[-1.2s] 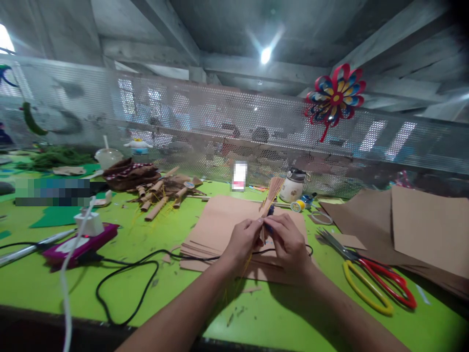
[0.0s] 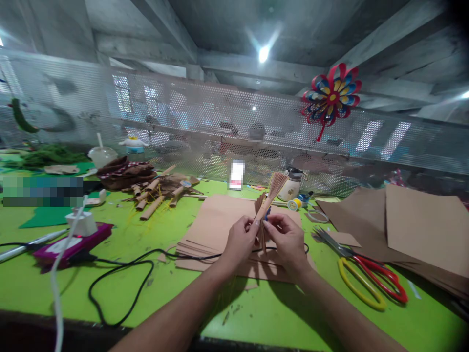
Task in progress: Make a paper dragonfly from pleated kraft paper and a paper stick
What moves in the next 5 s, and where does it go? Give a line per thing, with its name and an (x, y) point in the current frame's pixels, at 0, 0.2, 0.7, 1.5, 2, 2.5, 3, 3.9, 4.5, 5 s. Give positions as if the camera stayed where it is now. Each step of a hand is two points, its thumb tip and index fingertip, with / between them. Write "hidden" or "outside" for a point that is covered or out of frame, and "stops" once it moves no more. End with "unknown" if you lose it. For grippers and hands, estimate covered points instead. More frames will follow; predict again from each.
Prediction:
pleated kraft paper dragonfly: (262, 212) (261, 212) (264, 212) (266, 213) (267, 213) (268, 213) (264, 214) (267, 212) (280, 211) (279, 210)
left hand: (262, 222)/(260, 229) (262, 222)/(260, 230) (257, 218)/(260, 230) (262, 222)/(259, 233) (261, 223)/(260, 234) (261, 223)/(261, 235) (256, 226)/(265, 229) (258, 224)/(275, 227) (267, 233)/(278, 229) (276, 228)/(279, 238)
right hand: (264, 222)/(268, 220) (265, 223)/(269, 224) (265, 223)/(269, 227) (265, 223)/(269, 231) (265, 223)/(273, 227) (265, 224)/(273, 227) (272, 217)/(277, 225) (279, 216)/(272, 227) (278, 218)/(275, 224) (274, 220)/(273, 225)

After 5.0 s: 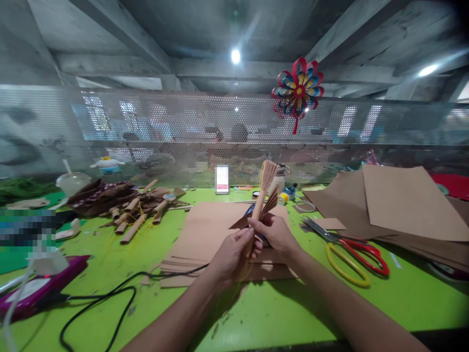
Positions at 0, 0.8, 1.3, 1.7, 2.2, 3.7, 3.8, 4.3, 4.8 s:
pleated kraft paper dragonfly: (257, 210) (250, 210) (247, 211) (238, 208) (225, 203) (233, 207) stops
blue hot glue gun: (251, 212) (251, 212) (251, 212) (251, 212) (250, 218) (265, 210) stops
left hand: (256, 229)/(261, 238) (250, 226)/(257, 235) (240, 220)/(250, 230) (234, 216)/(246, 223) (223, 208)/(236, 210) (227, 215)/(242, 224) stops
right hand: (252, 221)/(254, 226) (249, 224)/(248, 230) (248, 227)/(243, 228) (260, 214)/(258, 222) (253, 225)/(255, 219) (275, 221)/(271, 232) stops

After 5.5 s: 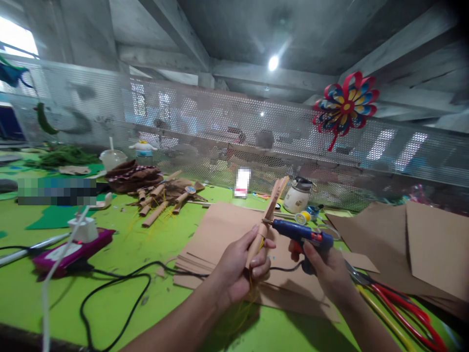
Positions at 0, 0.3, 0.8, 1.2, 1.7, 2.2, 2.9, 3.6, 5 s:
blue hot glue gun: (303, 236) (301, 238) (302, 236) (298, 239) (302, 237) (312, 236) (275, 237) (297, 251) (297, 251)
left hand: (256, 229)/(272, 245) (255, 227)/(271, 244) (255, 227)/(271, 244) (253, 227)/(267, 242) (253, 227)/(268, 243) (248, 222)/(261, 238) (262, 229)/(265, 243) (272, 235)/(270, 249) (266, 233)/(262, 250)
right hand: (304, 246)/(294, 251) (300, 248)/(291, 253) (302, 247)/(293, 250) (296, 250)/(289, 257) (301, 247)/(294, 252) (308, 244)/(301, 249) (289, 241)/(281, 233) (290, 226)/(287, 217) (276, 243)/(268, 239)

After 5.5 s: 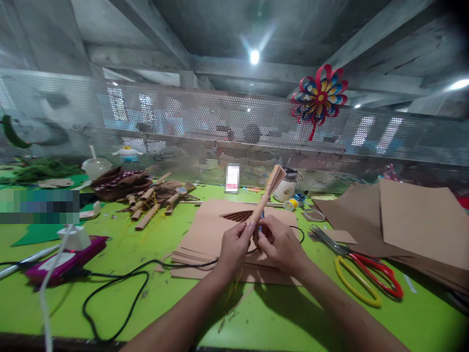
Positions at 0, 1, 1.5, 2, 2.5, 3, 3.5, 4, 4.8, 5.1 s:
pleated kraft paper dragonfly: (256, 214) (255, 215) (256, 214) (255, 216) (253, 215) (255, 215) (271, 216) (276, 226) (277, 230) (274, 230)
left hand: (255, 225)/(252, 240) (254, 223)/(251, 240) (256, 223)/(252, 240) (255, 223)/(252, 239) (253, 221)/(253, 237) (253, 222)/(250, 238) (264, 229)/(264, 248) (270, 240)/(273, 245) (275, 247)/(275, 239) (274, 242)/(274, 239)
right hand: (260, 233)/(258, 233) (264, 232)/(266, 233) (265, 228)/(265, 227) (264, 229)/(264, 230) (266, 236)/(263, 226) (258, 243)/(261, 242) (283, 211)/(274, 212) (286, 213)/(282, 211) (281, 217)/(280, 217) (282, 214)/(279, 218)

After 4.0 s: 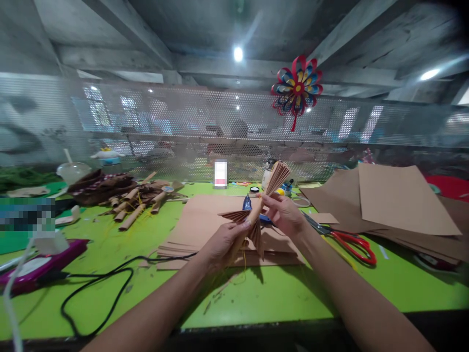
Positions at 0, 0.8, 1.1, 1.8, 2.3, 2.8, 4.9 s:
pleated kraft paper dragonfly: (256, 210) (258, 215) (255, 215) (231, 206) (251, 207) (257, 209) hidden
left hand: (251, 224)/(255, 230) (255, 230)/(257, 224) (255, 225)/(257, 224) (235, 210)/(238, 213) (250, 222)/(255, 219) unknown
right hand: (264, 197)/(261, 196) (260, 201)/(260, 202) (260, 198)/(260, 203) (244, 221)/(242, 221) (264, 194)/(260, 195) (263, 197)/(261, 199) (248, 219)/(248, 226)

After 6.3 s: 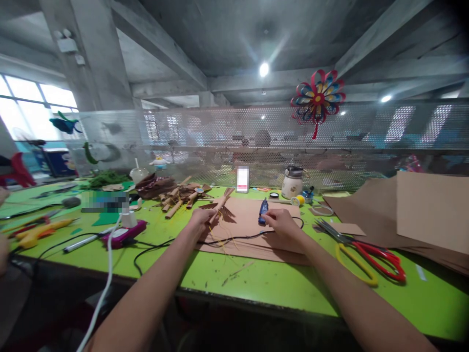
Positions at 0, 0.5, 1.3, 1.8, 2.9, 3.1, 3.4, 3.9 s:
pleated kraft paper dragonfly: (220, 207) (239, 201) (253, 199) (252, 200) (248, 202) (246, 202) (244, 204) (248, 201)
left hand: (219, 210)/(219, 210) (241, 211)/(237, 206) (253, 211)/(249, 206) (235, 199)/(239, 199) (233, 203)/(227, 192) (230, 201)/(224, 190) (228, 200)/(221, 189) (228, 198)/(223, 191)
right hand: (264, 216)/(263, 223) (263, 209)/(263, 216) (246, 225)/(248, 229) (247, 225)/(254, 234) (249, 230)/(256, 238) (250, 231)/(257, 237) (250, 234)/(257, 240) (251, 229)/(256, 236)

